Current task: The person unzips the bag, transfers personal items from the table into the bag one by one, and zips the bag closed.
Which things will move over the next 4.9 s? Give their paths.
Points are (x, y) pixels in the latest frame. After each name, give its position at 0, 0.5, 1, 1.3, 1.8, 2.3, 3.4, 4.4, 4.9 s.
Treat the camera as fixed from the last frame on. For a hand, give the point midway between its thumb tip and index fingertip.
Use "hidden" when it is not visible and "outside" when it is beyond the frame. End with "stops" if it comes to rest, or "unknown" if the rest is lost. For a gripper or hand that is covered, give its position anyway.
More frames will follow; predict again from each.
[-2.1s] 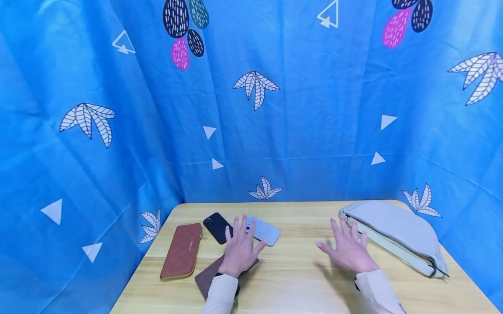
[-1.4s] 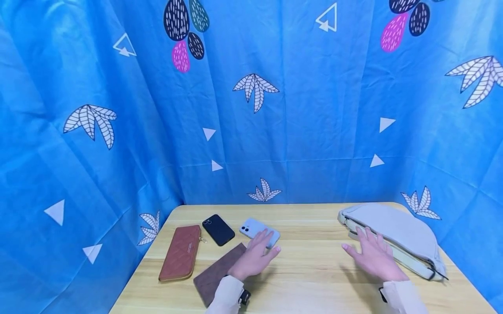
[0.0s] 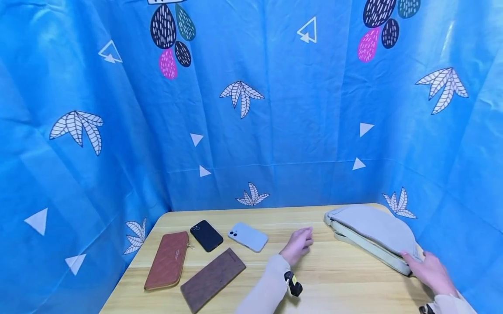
light gray-green waist bag: (376, 234) (372, 234) (371, 235) (368, 238) (364, 242) (359, 244) (323, 240) (319, 238) (319, 237)
left hand: (309, 230) (313, 228) (315, 229) (315, 230) (313, 231) (308, 232) (279, 234) (278, 233) (317, 237)
right hand: (416, 255) (415, 264) (410, 268) (408, 271) (406, 274) (400, 273) (363, 262) (358, 260) (358, 259)

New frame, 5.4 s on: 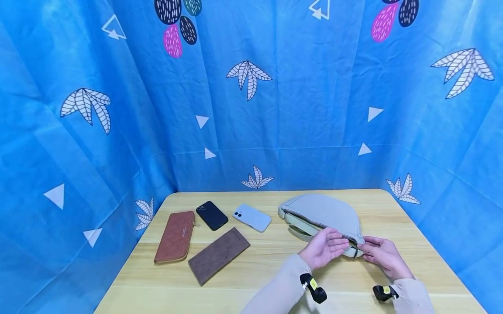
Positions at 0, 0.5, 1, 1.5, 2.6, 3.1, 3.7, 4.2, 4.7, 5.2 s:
left hand: (338, 233) (341, 237) (343, 239) (345, 240) (346, 244) (346, 248) (344, 247) (340, 245) (338, 242) (336, 241)

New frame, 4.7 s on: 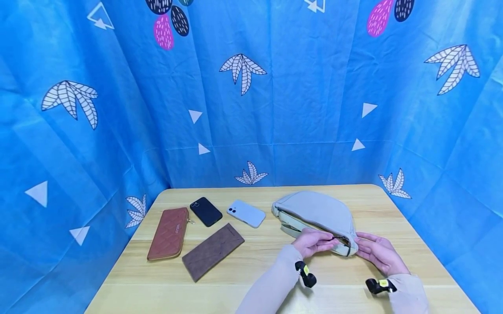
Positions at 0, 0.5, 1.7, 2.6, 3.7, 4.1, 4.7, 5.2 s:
left hand: (332, 238) (330, 236) (325, 235) (322, 232) (318, 229) (318, 228) (312, 227) (310, 225)

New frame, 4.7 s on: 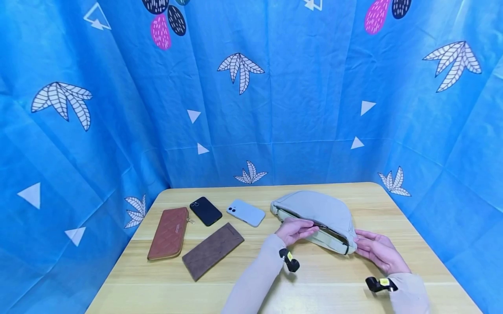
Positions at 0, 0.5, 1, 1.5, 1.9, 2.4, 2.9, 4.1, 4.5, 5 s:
left hand: (311, 225) (310, 224) (308, 223) (304, 222) (303, 221) (300, 220) (298, 218) (286, 215) (284, 214) (281, 214)

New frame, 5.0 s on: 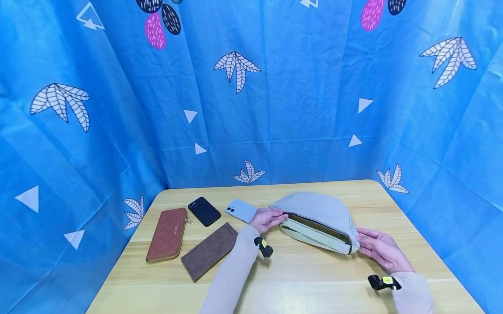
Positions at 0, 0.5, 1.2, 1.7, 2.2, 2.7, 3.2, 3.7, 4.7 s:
left hand: (280, 213) (278, 212) (274, 210) (273, 210) (270, 210) (270, 209) (268, 209) (266, 208) (259, 207)

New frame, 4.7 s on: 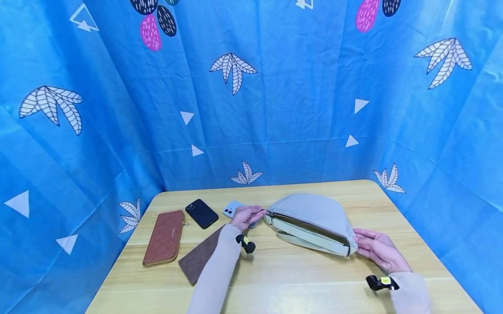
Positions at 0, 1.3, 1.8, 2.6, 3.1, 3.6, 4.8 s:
left hand: (257, 208) (256, 208) (271, 210) (308, 243) (310, 242) (314, 245) (306, 239)
right hand: (353, 236) (351, 242) (343, 224) (318, 234) (322, 237) (323, 232) (320, 227)

